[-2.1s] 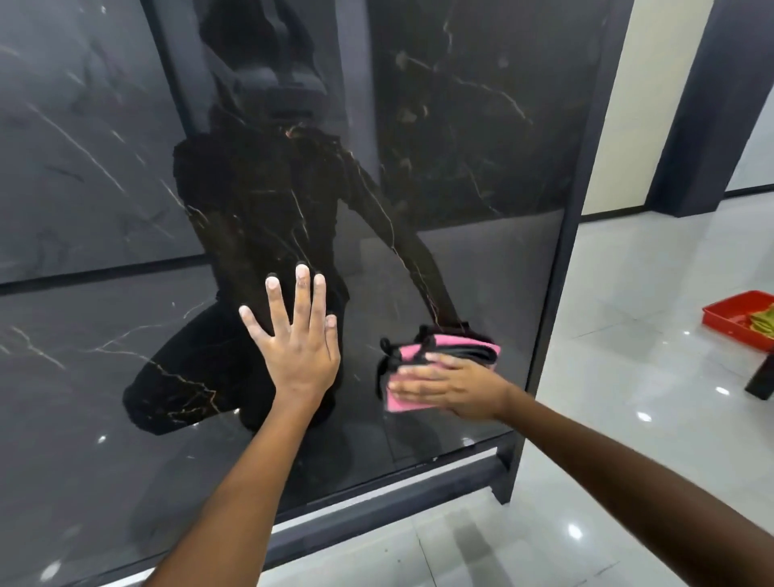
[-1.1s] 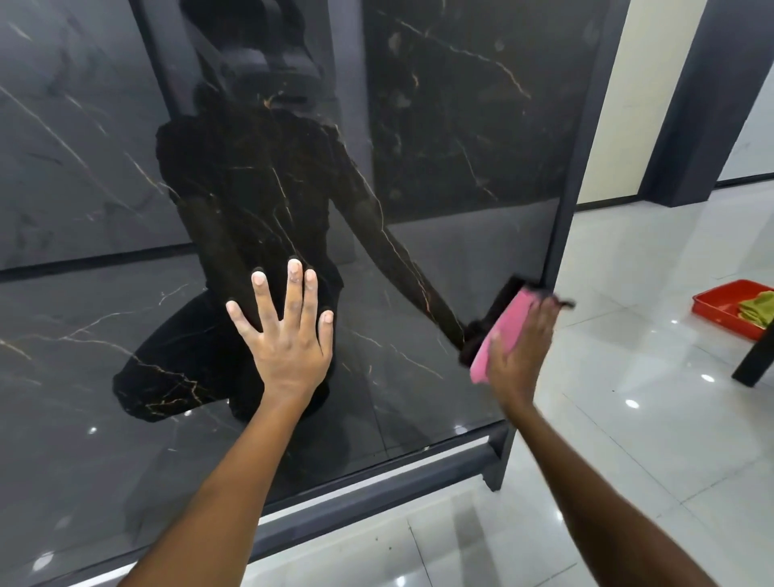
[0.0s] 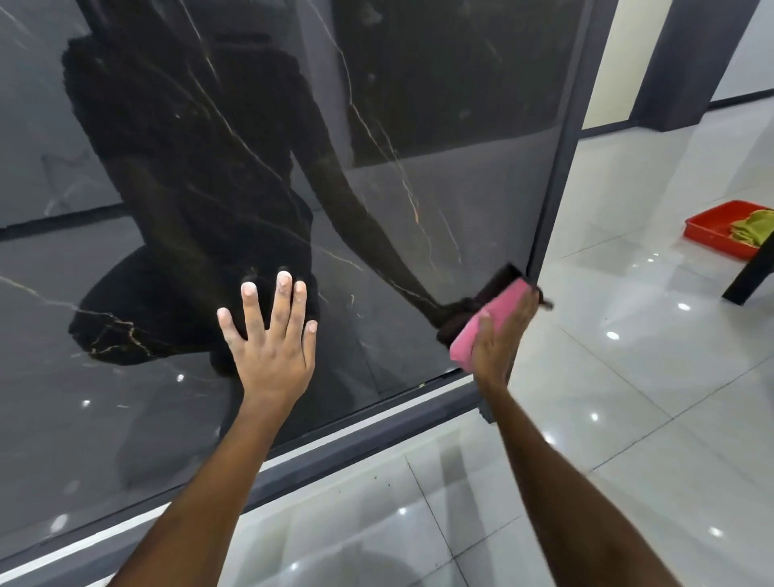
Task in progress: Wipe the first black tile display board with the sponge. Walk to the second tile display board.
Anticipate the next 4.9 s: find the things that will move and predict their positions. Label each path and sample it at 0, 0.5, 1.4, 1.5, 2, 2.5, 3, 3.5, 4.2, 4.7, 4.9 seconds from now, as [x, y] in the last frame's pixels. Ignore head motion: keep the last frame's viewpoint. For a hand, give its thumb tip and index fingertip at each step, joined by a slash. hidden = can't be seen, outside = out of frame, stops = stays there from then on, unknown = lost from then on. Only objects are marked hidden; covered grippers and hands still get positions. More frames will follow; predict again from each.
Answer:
pink and black sponge: [493, 322] [447, 318] [350, 336] [394, 215] [371, 308] [436, 353] [435, 334] [391, 380] [378, 384] [394, 265] hidden
left hand: [308, 317]/[290, 279] [299, 327]/[289, 285] [94, 294]/[34, 247] [97, 295]/[34, 247] [143, 307]/[99, 256] [223, 337]/[202, 298] [225, 342]/[203, 306] [225, 342]/[202, 304] [250, 365]/[232, 324] [149, 237]/[192, 259] unknown
right hand: [483, 311]/[524, 298] [445, 301]/[486, 290] [355, 331]/[289, 322] [376, 251]/[328, 193] [375, 319]/[315, 297] [428, 327]/[465, 332] [410, 329]/[443, 294] [367, 364]/[413, 371] [366, 377]/[394, 381] [364, 224]/[417, 258] unknown

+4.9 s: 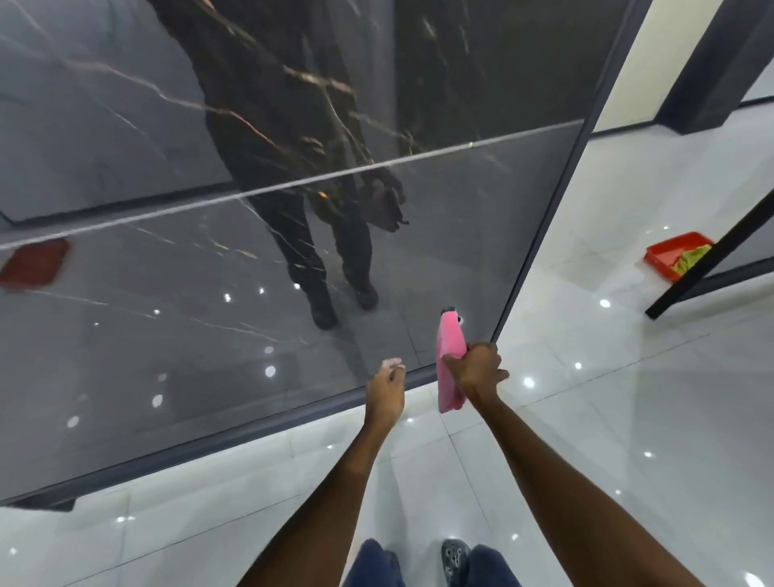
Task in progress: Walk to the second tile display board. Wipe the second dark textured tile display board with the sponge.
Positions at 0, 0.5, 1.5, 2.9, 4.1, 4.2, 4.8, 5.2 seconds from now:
pink and black sponge: [451, 359] [341, 539] hidden hidden hidden hidden hidden hidden
left hand: [401, 368]/[403, 366] outside unknown
right hand: [441, 356]/[456, 361] [314, 561]/[330, 544] unknown

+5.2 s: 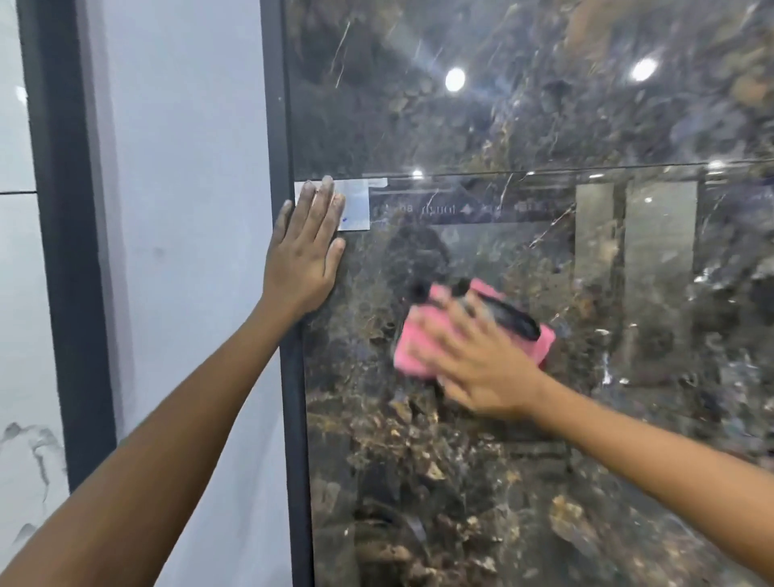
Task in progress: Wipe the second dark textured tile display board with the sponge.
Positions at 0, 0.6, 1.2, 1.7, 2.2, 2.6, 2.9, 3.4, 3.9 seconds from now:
pink and black sponge: [472, 332] [439, 389] [411, 343] [425, 376] [452, 493] outside [498, 476] outside outside
left hand: [334, 237]/[333, 195] [315, 257]/[319, 214] [315, 258]/[323, 217] [318, 366]/[317, 325] [321, 379]/[319, 338] [320, 378]/[318, 336] [338, 482]/[336, 439] [340, 510]/[336, 469] [338, 508]/[332, 472]
right hand: [435, 379]/[403, 335] [424, 413]/[381, 397] [383, 368]/[356, 339] [414, 386]/[388, 361] [433, 517]/[402, 494] outside [454, 487]/[459, 447] outside outside

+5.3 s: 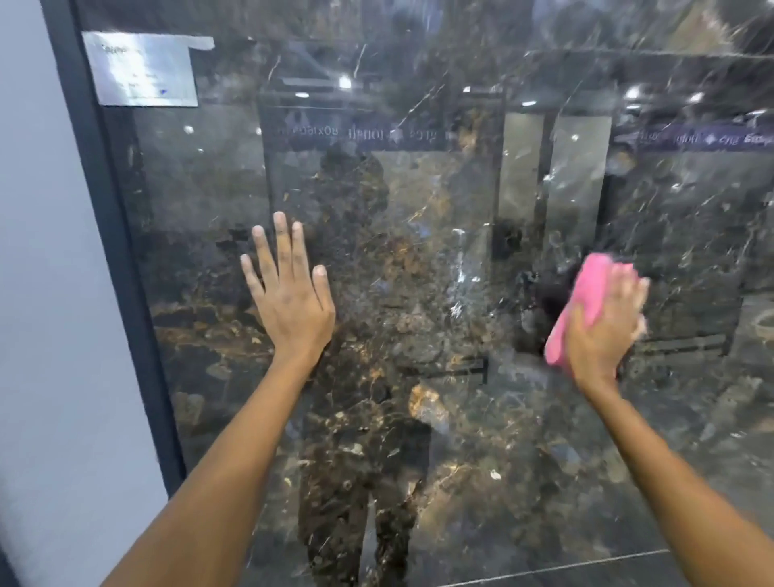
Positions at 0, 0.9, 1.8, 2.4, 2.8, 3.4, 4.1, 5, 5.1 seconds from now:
pink and black sponge: [588, 310] [477, 346] [435, 171] [425, 218] [600, 186] [472, 320] [493, 505] [468, 495] [499, 534]
left hand: [314, 262]/[287, 223] [311, 267]/[283, 225] [304, 243]/[275, 200] [313, 243]/[281, 201] [359, 312]/[339, 273] [361, 325]/[344, 287] [379, 436]/[371, 401] stops
right hand: [577, 296]/[617, 256] [457, 370]/[426, 336] [412, 211]/[389, 157] [413, 279]/[380, 246] [564, 207]/[572, 151] [452, 353]/[435, 326] [493, 526]/[455, 499] [472, 517]/[438, 504] [507, 540]/[457, 536]

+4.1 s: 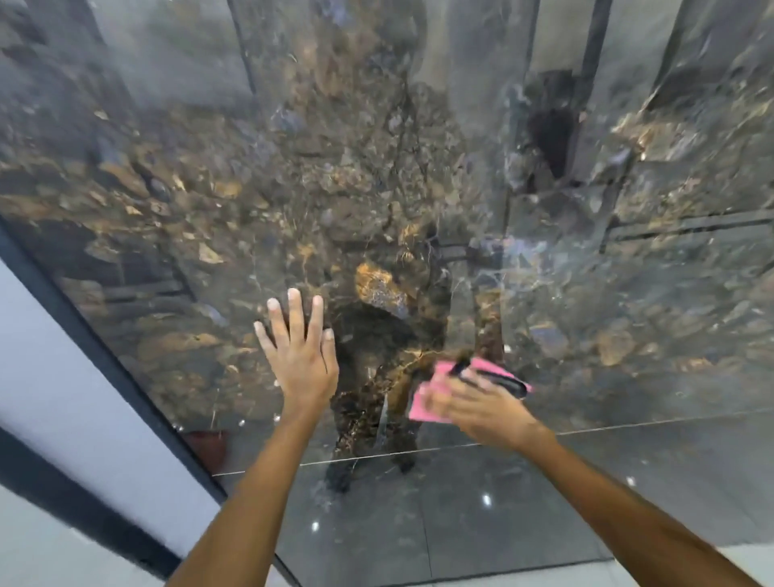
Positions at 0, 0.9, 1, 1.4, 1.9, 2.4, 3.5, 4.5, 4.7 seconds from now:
pink and black sponge: [464, 389] [440, 379] [471, 413] [597, 134] outside outside outside [627, 244] [571, 217]
left hand: [326, 324]/[313, 286] [326, 326]/[316, 291] [327, 325]/[316, 289] [406, 128]/[377, 65] [413, 128]/[376, 62] [455, 6]/outside [452, 14]/outside [443, 270]/[430, 225] [439, 272]/[432, 229]
right hand: [465, 406]/[420, 384] [444, 398]/[406, 388] [480, 417]/[425, 415] [551, 148]/[612, 44] outside outside outside [597, 249]/[573, 229] [539, 256]/[527, 231]

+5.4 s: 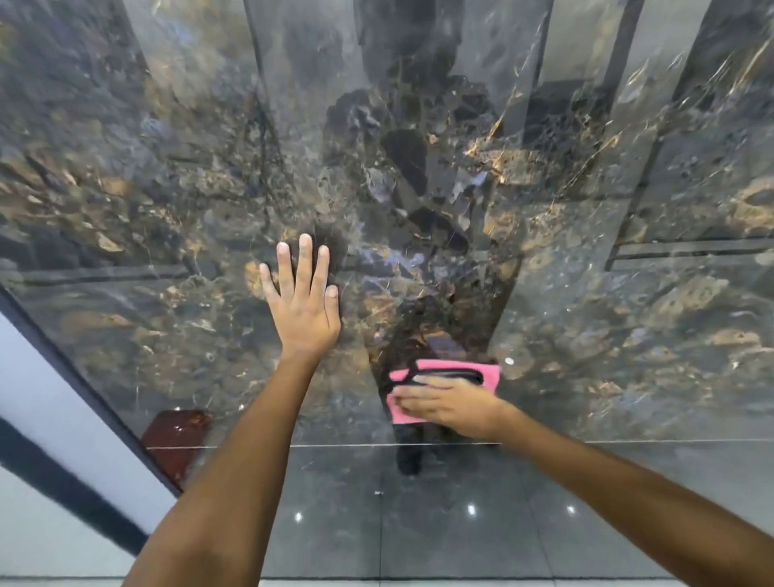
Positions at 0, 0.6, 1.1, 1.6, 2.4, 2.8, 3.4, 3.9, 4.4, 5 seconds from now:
pink and black sponge: [441, 390] [458, 379] [505, 379] [537, 354] [574, 226] [600, 14] outside outside outside [623, 184]
left hand: [325, 281]/[313, 241] [346, 354]/[338, 324] [348, 357]/[340, 327] [350, 355]/[338, 325] [424, 147]/[407, 91] [427, 152]/[410, 92] outside [463, 6]/outside [526, 125]/[501, 71] [519, 133]/[502, 76]
right hand: [437, 392]/[406, 389] [457, 387]/[427, 370] [487, 388]/[471, 363] [523, 365]/[501, 344] [550, 256]/[513, 209] [553, 84]/outside [552, 57]/outside outside outside [605, 220]/[571, 185]

